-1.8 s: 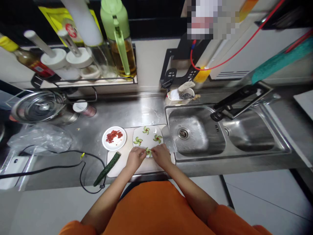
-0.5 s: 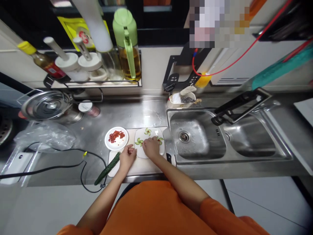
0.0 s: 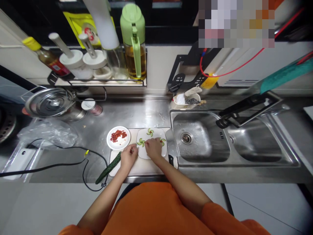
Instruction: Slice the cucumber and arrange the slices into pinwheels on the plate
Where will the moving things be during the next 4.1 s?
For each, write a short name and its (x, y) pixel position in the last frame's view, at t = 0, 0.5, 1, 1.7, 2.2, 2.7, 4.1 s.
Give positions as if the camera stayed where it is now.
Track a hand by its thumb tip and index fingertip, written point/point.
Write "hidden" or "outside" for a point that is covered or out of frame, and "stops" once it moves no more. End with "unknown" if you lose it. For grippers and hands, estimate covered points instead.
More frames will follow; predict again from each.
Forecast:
left hand: (136, 148)/(136, 146) (139, 143)/(141, 142) (140, 143)/(142, 142) (140, 143)/(142, 142) (140, 142)/(142, 141) (137, 143)/(139, 141) (142, 154)/(139, 148)

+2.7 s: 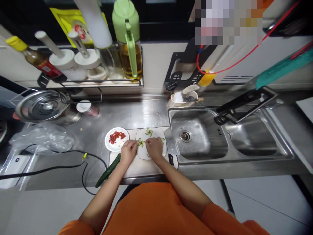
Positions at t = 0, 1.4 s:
left hand: (136, 144)/(138, 141) (142, 154)/(139, 149)

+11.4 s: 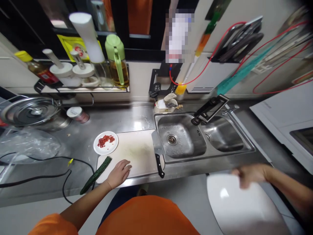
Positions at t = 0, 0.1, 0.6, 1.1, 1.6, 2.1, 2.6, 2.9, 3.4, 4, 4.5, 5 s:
empty white square plate: (242, 208) (211, 165) (138, 119) (136, 121) stops
dark green cucumber: (96, 175) (96, 175) (96, 175) (96, 175) (96, 175) (96, 175) (97, 173) (125, 165) (126, 162) (127, 161) (127, 159) (129, 158)
black-handled cleaver: (157, 152) (157, 152) (157, 152) (157, 152) (157, 152) (157, 152) (156, 147) (160, 147) (144, 151) (141, 148) (139, 146) (142, 153)
left hand: (129, 171)/(132, 167) (129, 171)/(132, 167) (129, 170)/(132, 166) (128, 169)/(131, 166) (128, 170)/(132, 166) (128, 169)/(132, 165) (109, 163)/(107, 159) (134, 158)/(133, 153) (134, 154)/(135, 148) (134, 155)/(135, 148) stops
right hand: (230, 175)/(231, 176) (217, 155)/(211, 153) (144, 123)/(145, 119) (141, 122)/(143, 121) (141, 122)/(146, 123) (142, 124)/(148, 122) (155, 160)/(157, 154) (164, 158)/(164, 154) (149, 160)/(148, 158) (150, 158)/(147, 156) (148, 156)/(144, 153) (154, 164)/(147, 159)

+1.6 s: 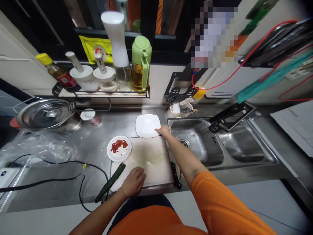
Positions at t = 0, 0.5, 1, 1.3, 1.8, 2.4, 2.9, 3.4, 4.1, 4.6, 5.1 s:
dark green cucumber: (111, 182) (111, 182) (110, 182) (139, 174) (140, 171) (141, 170) (142, 168) (143, 166) stops
black-handled cleaver: (173, 162) (173, 162) (171, 155) (176, 156) (158, 160) (156, 156) (154, 154) (157, 162) stops
left hand: (143, 179)/(146, 175) (143, 179)/(146, 175) (123, 172)/(120, 167) (149, 168)/(148, 162) (149, 163)/(149, 156) (149, 164)/(150, 157) (150, 163)/(152, 157) stops
right hand: (154, 127)/(158, 128) (155, 130)/(161, 127) (171, 170)/(172, 164) (180, 169)/(180, 164) (165, 170)/(163, 168) (167, 169)/(162, 166) (165, 166)/(159, 162) (171, 176)/(163, 169) stops

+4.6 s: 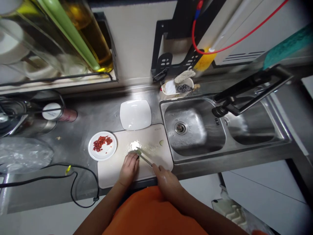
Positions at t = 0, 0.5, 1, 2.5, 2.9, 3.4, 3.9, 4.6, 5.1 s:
black-handled cleaver: (146, 157) (146, 157) (146, 156) (146, 155) (147, 158) (147, 157) (143, 155) (143, 151) (148, 159)
right hand: (161, 176)/(153, 166) (161, 175)/(154, 167) (160, 172)/(154, 168) (160, 171)/(155, 167) (161, 174)/(155, 170) (161, 173)/(156, 170) (158, 169)/(153, 166) (158, 167)/(152, 162) (161, 174)/(155, 172)

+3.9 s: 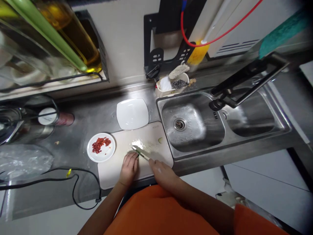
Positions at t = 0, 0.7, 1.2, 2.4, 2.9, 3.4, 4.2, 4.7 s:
right hand: (157, 166)/(152, 164) (157, 165)/(151, 160) (161, 172)/(155, 169) (152, 162)/(148, 162) (156, 163)/(151, 158) (159, 171)/(153, 168) (156, 167)/(151, 164) (150, 162)/(146, 159)

